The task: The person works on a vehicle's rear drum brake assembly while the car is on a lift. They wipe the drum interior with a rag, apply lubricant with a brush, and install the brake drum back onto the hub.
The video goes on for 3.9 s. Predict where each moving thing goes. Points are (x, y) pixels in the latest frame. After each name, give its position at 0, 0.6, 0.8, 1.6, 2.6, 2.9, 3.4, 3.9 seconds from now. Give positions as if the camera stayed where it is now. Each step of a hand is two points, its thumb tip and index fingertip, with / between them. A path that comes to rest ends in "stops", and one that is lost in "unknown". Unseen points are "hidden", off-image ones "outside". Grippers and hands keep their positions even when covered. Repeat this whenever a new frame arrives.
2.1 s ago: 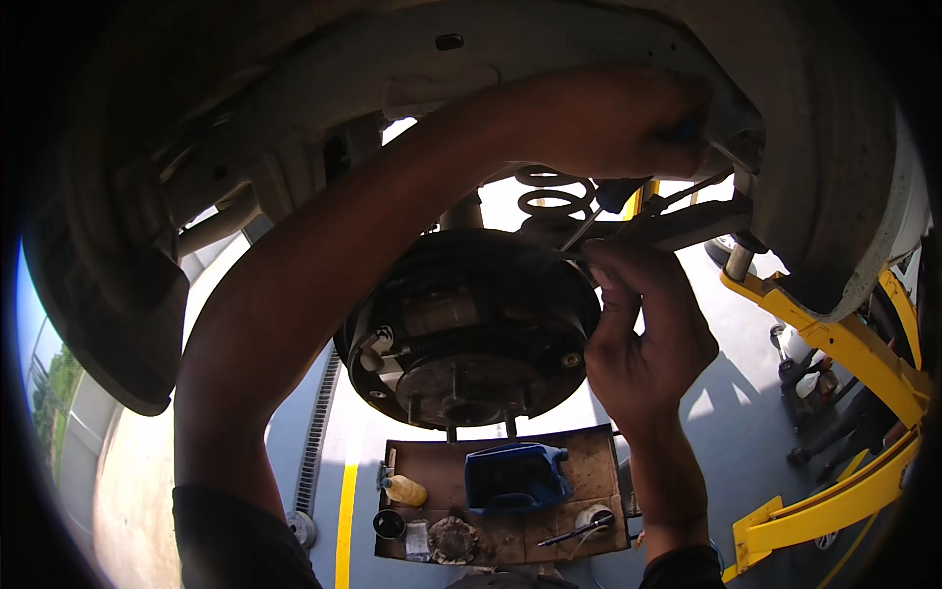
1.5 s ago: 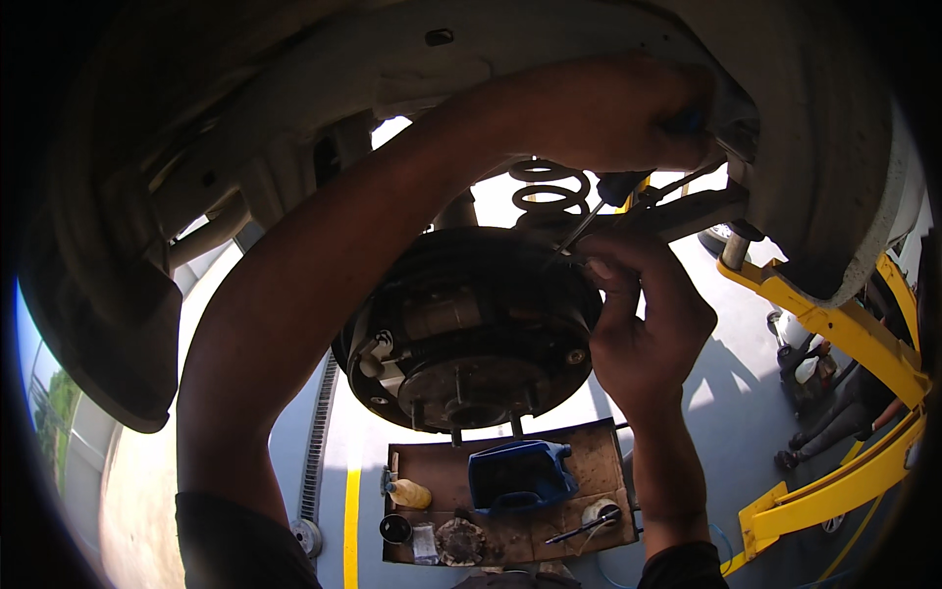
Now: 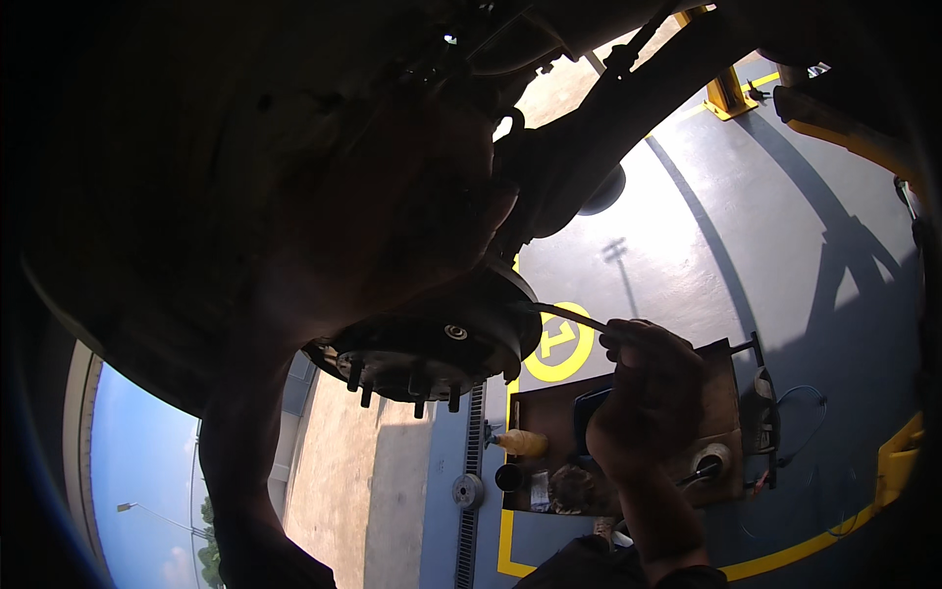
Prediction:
dark-handled screwdriver: hidden (492, 216) (476, 216) (443, 214) (402, 246) (399, 243) hidden hidden
thin metal applicator strip: (574, 317) (567, 317) (562, 331) (524, 325) (536, 335) (575, 354) (611, 414) (586, 416)
left hand: (470, 211)/(472, 163) (488, 62)/(457, 56) (442, 49)/(442, 49) (356, 39)/(441, 56) (308, 78)/(385, 39) (349, 63)/(389, 73) (667, 350)/(683, 327) (657, 334)/(670, 318)
right hand: (624, 348)/(634, 324) (577, 343)/(600, 322) (565, 351)/(590, 330) (530, 355)/(552, 322) (538, 372)/(559, 338) (588, 385)/(614, 356) (624, 440)/(644, 433) (594, 437)/(616, 433)

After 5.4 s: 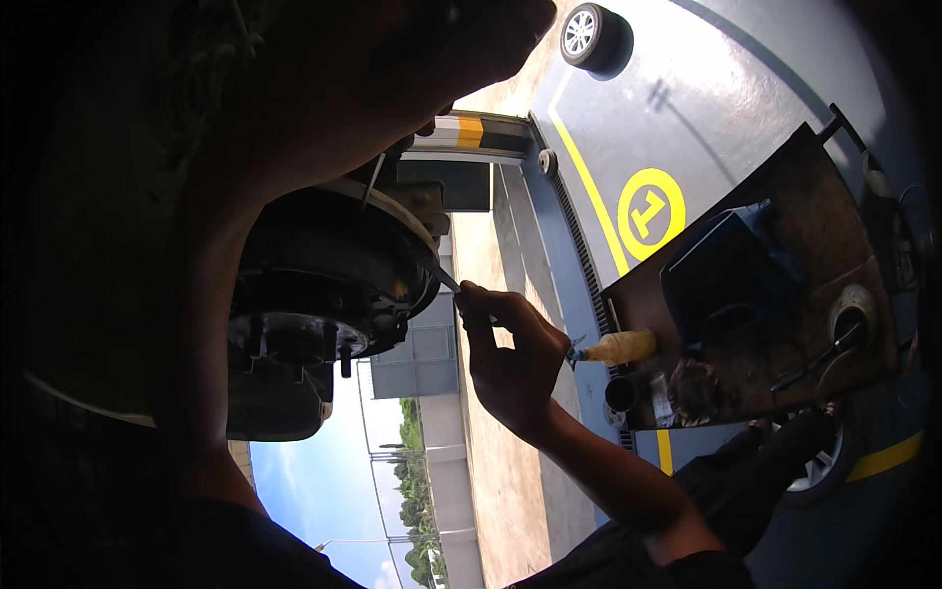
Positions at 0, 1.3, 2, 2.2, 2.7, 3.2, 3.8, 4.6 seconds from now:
dark-handled screwdriver: (383, 158) (322, 500) (632, 455) (655, 432) (678, 414) (675, 409) (675, 409) hidden
thin metal applicator strip: (447, 281) (633, 393) (600, 402) (614, 395) (612, 392) (612, 392) (612, 392) hidden
dirty rag: (695, 390) (695, 390) (695, 390) (695, 390) (695, 390) (695, 390) (718, 360) hidden
left hand: (522, 37)/(490, 35) (227, 511)/(239, 491) (620, 453)/(630, 449) (641, 432)/(652, 428) (673, 426)/(677, 422) (650, 434)/(643, 422) (584, 526)/(588, 525) (585, 457)/(586, 455)
right hand: (459, 302)/(460, 287) (662, 389)/(664, 380) (623, 395)/(626, 389) (634, 392)/(637, 386) (659, 435)/(661, 419) (692, 409)/(687, 389) (714, 367)/(728, 357) (615, 421)/(615, 417)

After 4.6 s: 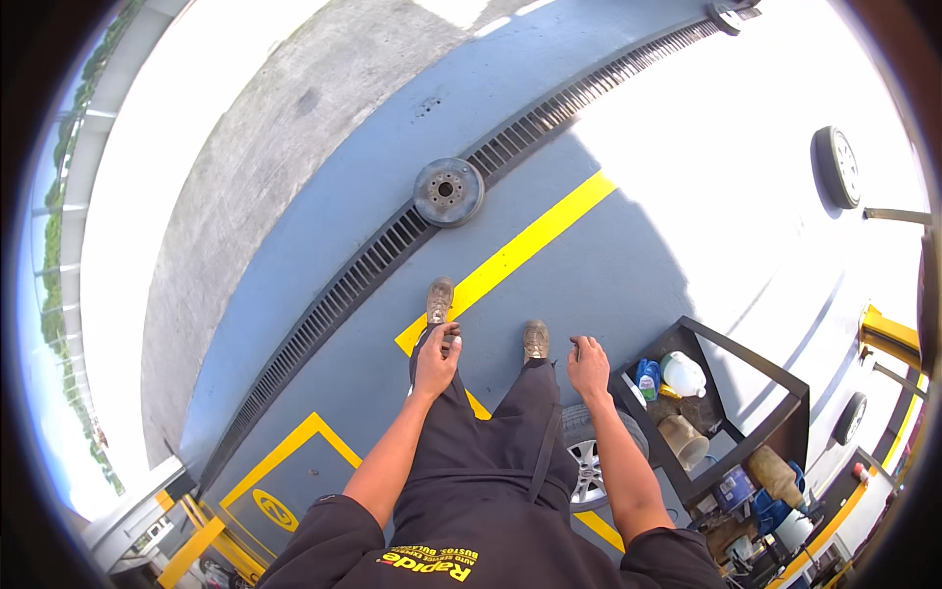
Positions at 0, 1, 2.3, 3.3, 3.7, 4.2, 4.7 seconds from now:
round metal brake drum: (447, 191) (439, 204) outside outside hidden hidden hidden
left hand: (458, 341)/(455, 329) (373, 283)/(378, 280) (608, 564)/(613, 555) unknown
right hand: (572, 350)/(572, 341) (435, 200)/(444, 207) outside unknown

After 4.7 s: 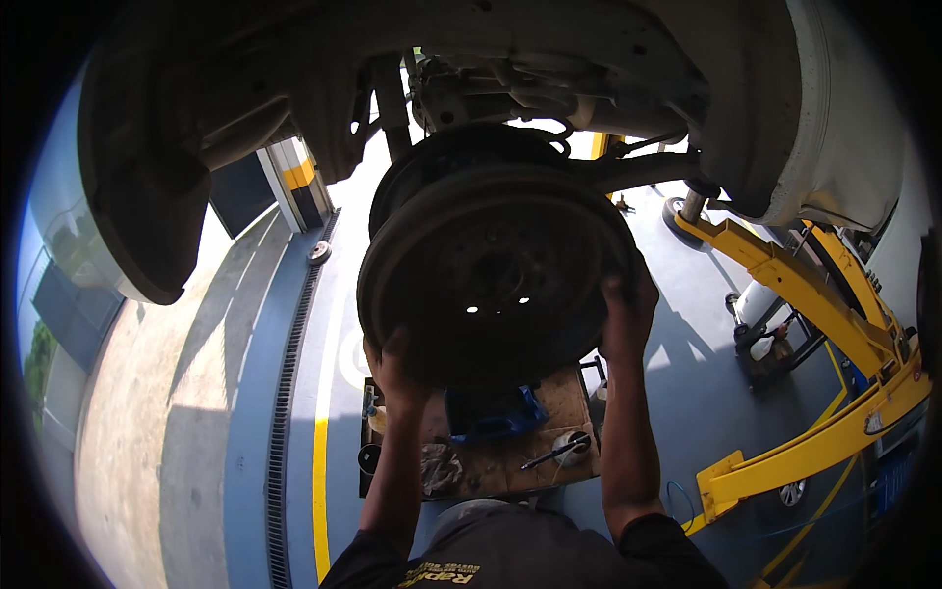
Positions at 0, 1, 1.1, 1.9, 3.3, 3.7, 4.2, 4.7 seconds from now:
dark-handled screwdriver: hidden (392, 481) (392, 481) (409, 485) (422, 499) (420, 498) (419, 492) (402, 486)
dirty rag: (440, 467) (440, 467) (429, 468) (476, 480) (466, 475) stops
round metal brake drum: (497, 274) (485, 309) (485, 309) (485, 309) (485, 309) (485, 309) (485, 309) hidden
blue cut-open plastic jug: (495, 412) (495, 412) (495, 412) (495, 412) (532, 345) (506, 397) (483, 415) (483, 415)
left hand: (394, 332)/(389, 298) (349, 465)/(347, 458) (354, 473)/(352, 467) (414, 492)/(403, 484) (421, 504)/(414, 483) (420, 503)/(417, 486) (414, 494)/(419, 484) (435, 494)/(436, 488)
right hand: (609, 271)/(612, 240) (448, 475)/(434, 463) (447, 477)/(433, 464) (482, 488)/(488, 478) (553, 374)/(551, 374) (516, 422)/(516, 418) (473, 440)/(473, 448) (606, 548)/(608, 548)

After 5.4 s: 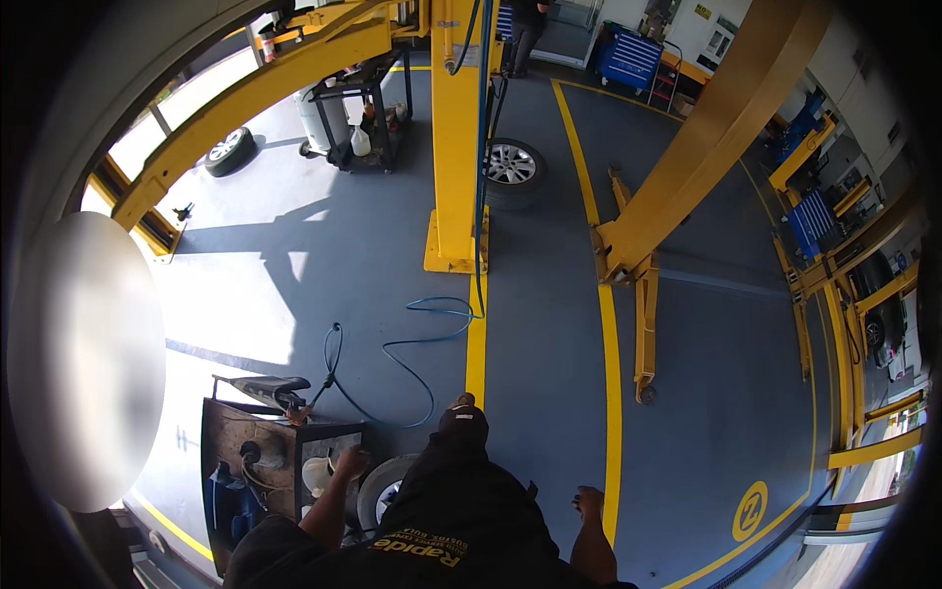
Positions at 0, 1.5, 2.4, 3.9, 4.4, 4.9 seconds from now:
dark sandpaper sheet: hidden hidden hidden (390, 61) (398, 47) (442, 69)
left hand: (370, 460)/(369, 456) (611, 19)/(639, 25) (537, 67)/(531, 70) (425, 43)/(423, 47) (403, 45)/(401, 50) (440, 68)/(440, 73)
right hand: (583, 488)/(578, 489) (621, 139)/(620, 141) (601, 94)/(600, 96) (395, 62)/(386, 60) (395, 45)/(391, 48) (363, 61)/(352, 62)

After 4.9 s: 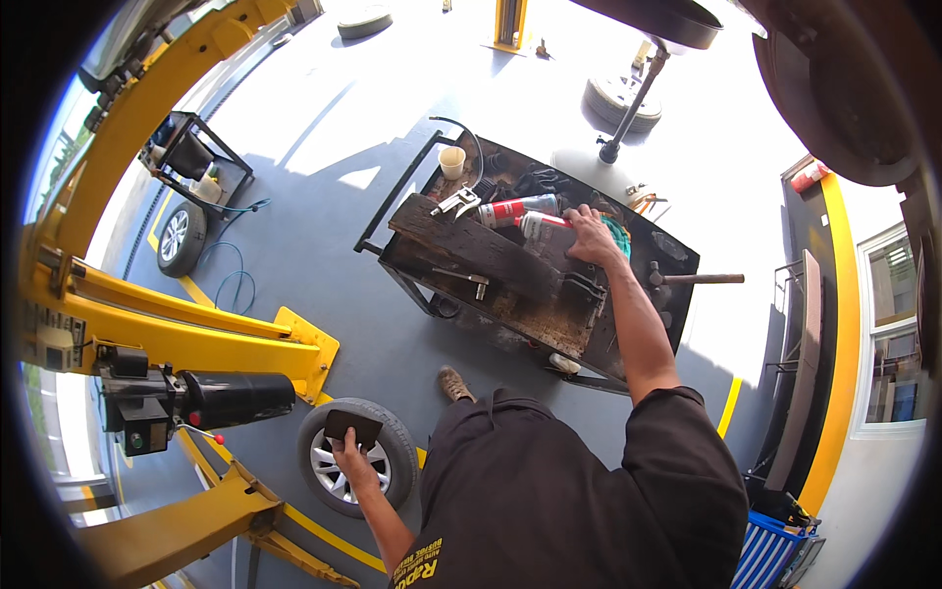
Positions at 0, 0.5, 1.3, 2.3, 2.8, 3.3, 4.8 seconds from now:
dark sandpaper sheet: (353, 428) (332, 407) (401, 488) outside (240, 563) (212, 467) (130, 261)
silver spray can with red label: (518, 209) (518, 209) (593, 160) hidden hidden hidden hidden
silver spray can with red nozzle: (551, 227) (551, 236) (568, 254) hidden hidden hidden hidden
left hand: (350, 425)/(344, 416) (329, 407)/(313, 397) (386, 489)/(383, 475) outside outside (209, 557)/(211, 554) (136, 367)/(139, 370)
right hand: (574, 250)/(572, 218) (544, 244)/(544, 207) (570, 178)/(579, 156) outside (237, 565)/(234, 558) (210, 470)/(213, 465) (129, 260)/(131, 258)

